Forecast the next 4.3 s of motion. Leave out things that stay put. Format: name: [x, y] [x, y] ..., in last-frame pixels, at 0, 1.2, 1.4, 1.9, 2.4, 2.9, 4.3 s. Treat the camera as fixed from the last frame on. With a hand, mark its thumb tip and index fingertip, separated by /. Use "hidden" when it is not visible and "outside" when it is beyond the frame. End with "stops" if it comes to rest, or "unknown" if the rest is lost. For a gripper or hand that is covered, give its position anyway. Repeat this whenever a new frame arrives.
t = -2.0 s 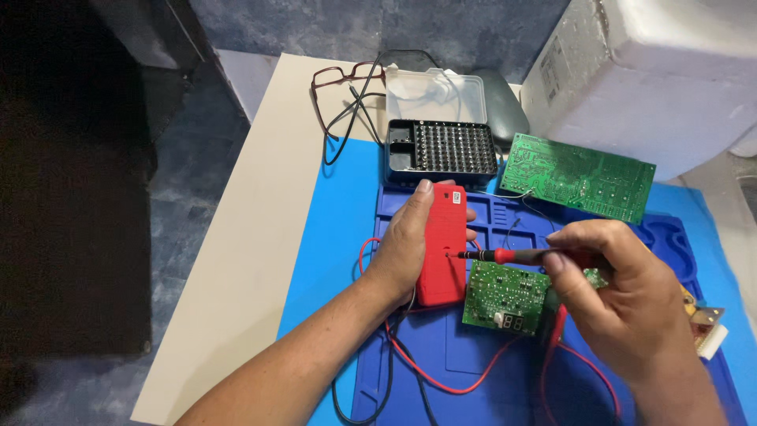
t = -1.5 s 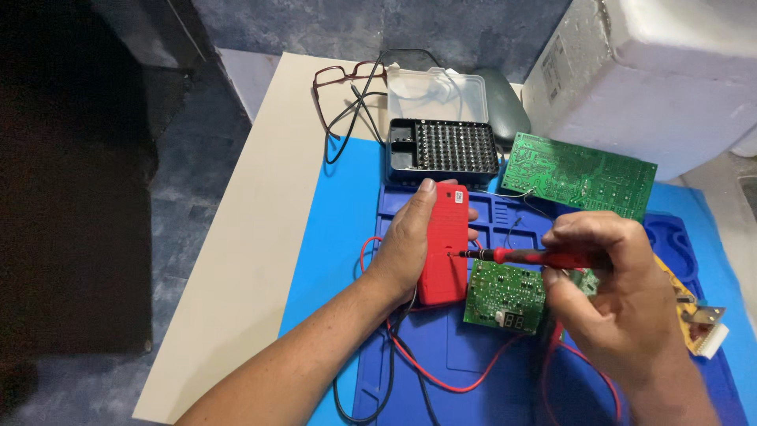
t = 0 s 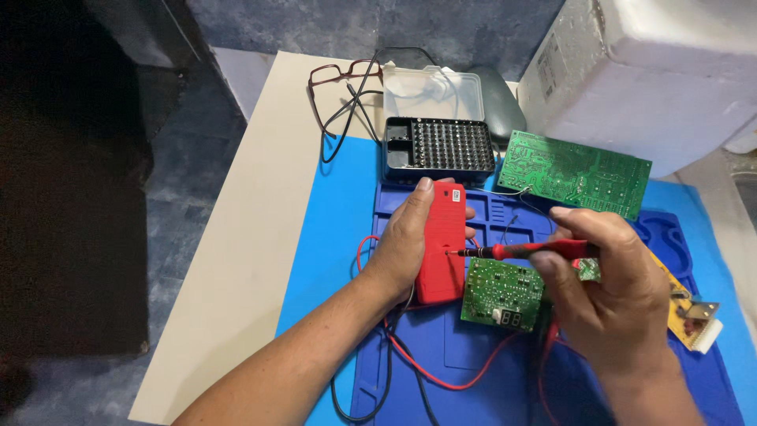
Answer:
red multimeter: [441, 244] [436, 239] [460, 238] [432, 246] stops
red and black screwdriver: [530, 251] [551, 238] [548, 238] [543, 238] [519, 258] [514, 259] [519, 248]
left hand: [424, 182]/[462, 194] [442, 188]/[451, 162] [490, 228]/[458, 160] [438, 194]/[467, 199] [432, 187]/[450, 188] stops
right hand: [543, 256]/[562, 215] [568, 248]/[606, 209] [562, 250]/[594, 207] [555, 248]/[589, 204] [533, 264]/[562, 230] [526, 269]/[556, 233] [538, 260]/[559, 221]

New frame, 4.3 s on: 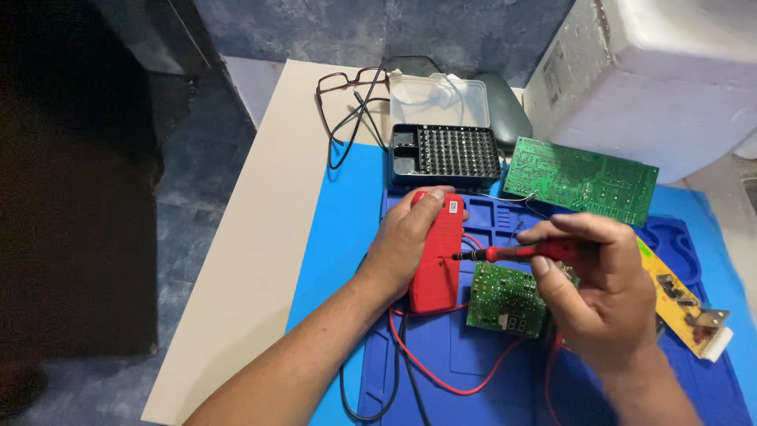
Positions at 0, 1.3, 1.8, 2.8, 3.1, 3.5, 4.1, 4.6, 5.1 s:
red multimeter: [436, 253] [440, 262] [436, 261] [436, 261] [436, 261] [436, 261] [436, 249] [441, 234] [437, 247]
red and black screwdriver: [523, 252] [512, 231] [532, 231] [534, 239] stops
red battery cover: [434, 284] [439, 289] [400, 225] [361, 211] stops
left hand: [439, 190]/[455, 193] [436, 283]/[437, 270] [398, 218]/[395, 214] [358, 199]/[352, 189] [364, 226]/[355, 190] [374, 210]/[377, 195] [447, 300]/[437, 292] [460, 305]/[450, 288] [458, 291]/[433, 279]
right hand: [542, 264]/[562, 225] [523, 214]/[537, 195] [548, 216]/[561, 192] [548, 254]/[549, 238] [542, 253]/[544, 233] [495, 272]/[494, 258] [457, 309]/[450, 263] [463, 314]/[459, 274] [460, 312]/[457, 278]

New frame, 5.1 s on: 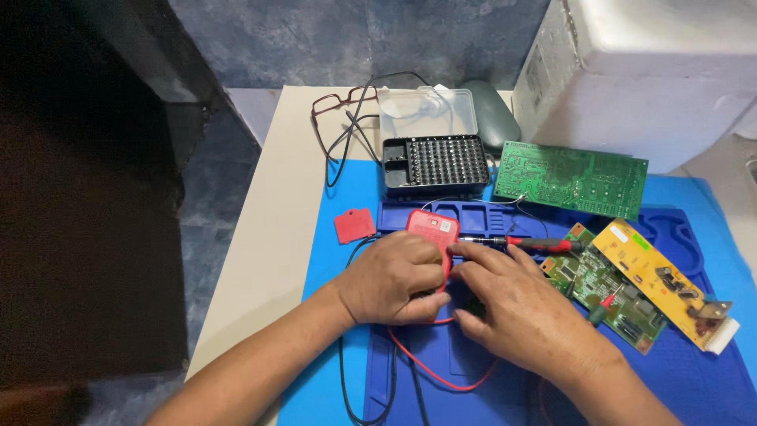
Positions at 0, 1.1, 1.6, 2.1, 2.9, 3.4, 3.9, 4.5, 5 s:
red multimeter: [433, 254] [429, 267] [432, 259] [432, 263] [432, 266] [433, 265] [432, 264] [429, 265] [426, 274]
red and black screwdriver: [530, 243] [530, 243] [530, 243] [530, 243] [530, 243] [496, 239] [501, 237] [477, 273] [448, 228]
left hand: [451, 297]/[428, 287] [429, 265]/[423, 258] [423, 322]/[416, 264] [426, 327]/[417, 271] [431, 319]/[404, 282] [426, 313]/[409, 283] [425, 313]/[409, 281] [449, 322]/[429, 288] [409, 298]/[419, 298]
right hand: [458, 317]/[454, 283] [460, 318]/[450, 285] [420, 314]/[436, 305] [428, 305]/[436, 299] [486, 251]/[464, 233] [515, 245]/[518, 244] [521, 252]/[510, 243] [503, 288]/[470, 271] [482, 250]/[520, 189]

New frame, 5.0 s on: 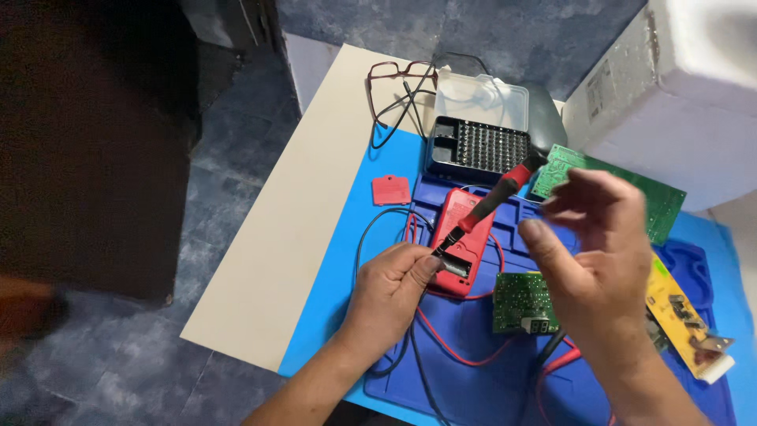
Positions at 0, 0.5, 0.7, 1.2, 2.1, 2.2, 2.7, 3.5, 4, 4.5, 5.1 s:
red and black screwdriver: [488, 205] [487, 211] [484, 216] [471, 207] [531, 193] [555, 196] [535, 221] [534, 226] [525, 225] [534, 224] [533, 222]
green and silver battery: hidden hidden hidden hidden hidden [391, 266] [360, 217] [434, 194] stops
green and silver battery: [453, 269] [453, 269] [453, 269] [453, 269] [451, 258] [410, 243] [368, 206] [430, 184] [440, 189] stops
left hand: [438, 260]/[445, 264] [437, 282]/[428, 249] [435, 285]/[429, 251] [437, 285]/[428, 252] [452, 260]/[441, 255] [399, 230]/[407, 239] [382, 192]/[386, 172] [426, 186]/[428, 172] [426, 190]/[440, 185] [396, 181]/[394, 167] [397, 179]/[385, 181]
right hand: [527, 225]/[577, 177] [442, 246]/[441, 246] [443, 252]/[440, 254] [441, 242]/[448, 254] [484, 231]/[486, 241] [518, 227]/[523, 246] [553, 248]/[567, 249] [560, 254]/[557, 234] [551, 245]/[547, 229] [553, 244]/[553, 226] [548, 246]/[547, 228]

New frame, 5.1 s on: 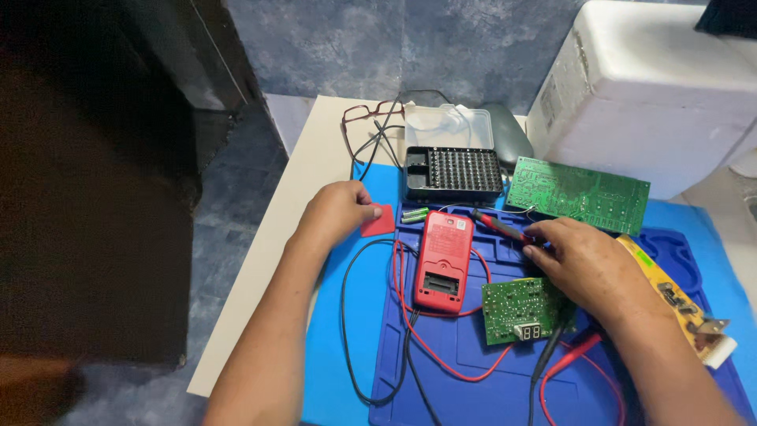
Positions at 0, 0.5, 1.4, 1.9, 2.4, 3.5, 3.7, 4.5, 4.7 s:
red and black screwdriver: [511, 232] [508, 233] [508, 232] [507, 232] [508, 233] [482, 256] stops
red battery cover: [377, 220] [443, 285] [443, 287] [442, 288] [443, 292] [433, 292] stops
left hand: [377, 211]/[367, 214] [449, 271]/[440, 271] [443, 274]/[436, 268] [447, 272]/[440, 269] [445, 280]/[429, 263] [442, 287]/[427, 259] [442, 287]/[428, 260] [443, 286]/[428, 259] [442, 280]/[432, 258]
right hand: [528, 253]/[526, 236] [526, 257]/[525, 240] [525, 253]/[524, 238] [524, 254]/[524, 237] [525, 248]/[525, 238] [470, 270]/[462, 259] [468, 268]/[462, 256] [464, 268]/[459, 257] [460, 269]/[465, 255]

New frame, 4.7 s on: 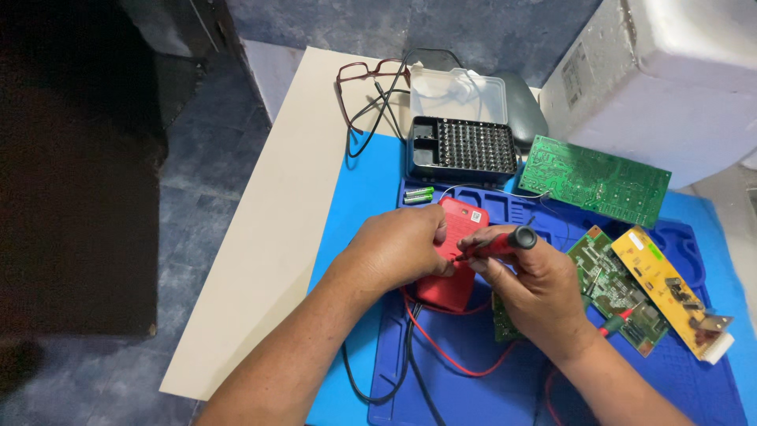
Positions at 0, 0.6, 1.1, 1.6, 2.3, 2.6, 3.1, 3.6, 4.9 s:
red multimeter: [453, 254] [453, 255] [453, 254] [451, 271] [451, 271] [453, 255] stops
red and black screwdriver: [493, 246] [488, 249] [498, 242] [503, 240] [511, 244] [514, 244] [513, 248] [513, 251] [502, 249]
left hand: [450, 269]/[438, 244] [454, 268]/[439, 242] [449, 272]/[437, 242] [508, 253]/[520, 236] [491, 257]/[500, 235] [432, 258]/[435, 240] [437, 261]/[438, 238] [435, 260]/[436, 239] [442, 266]/[442, 225]

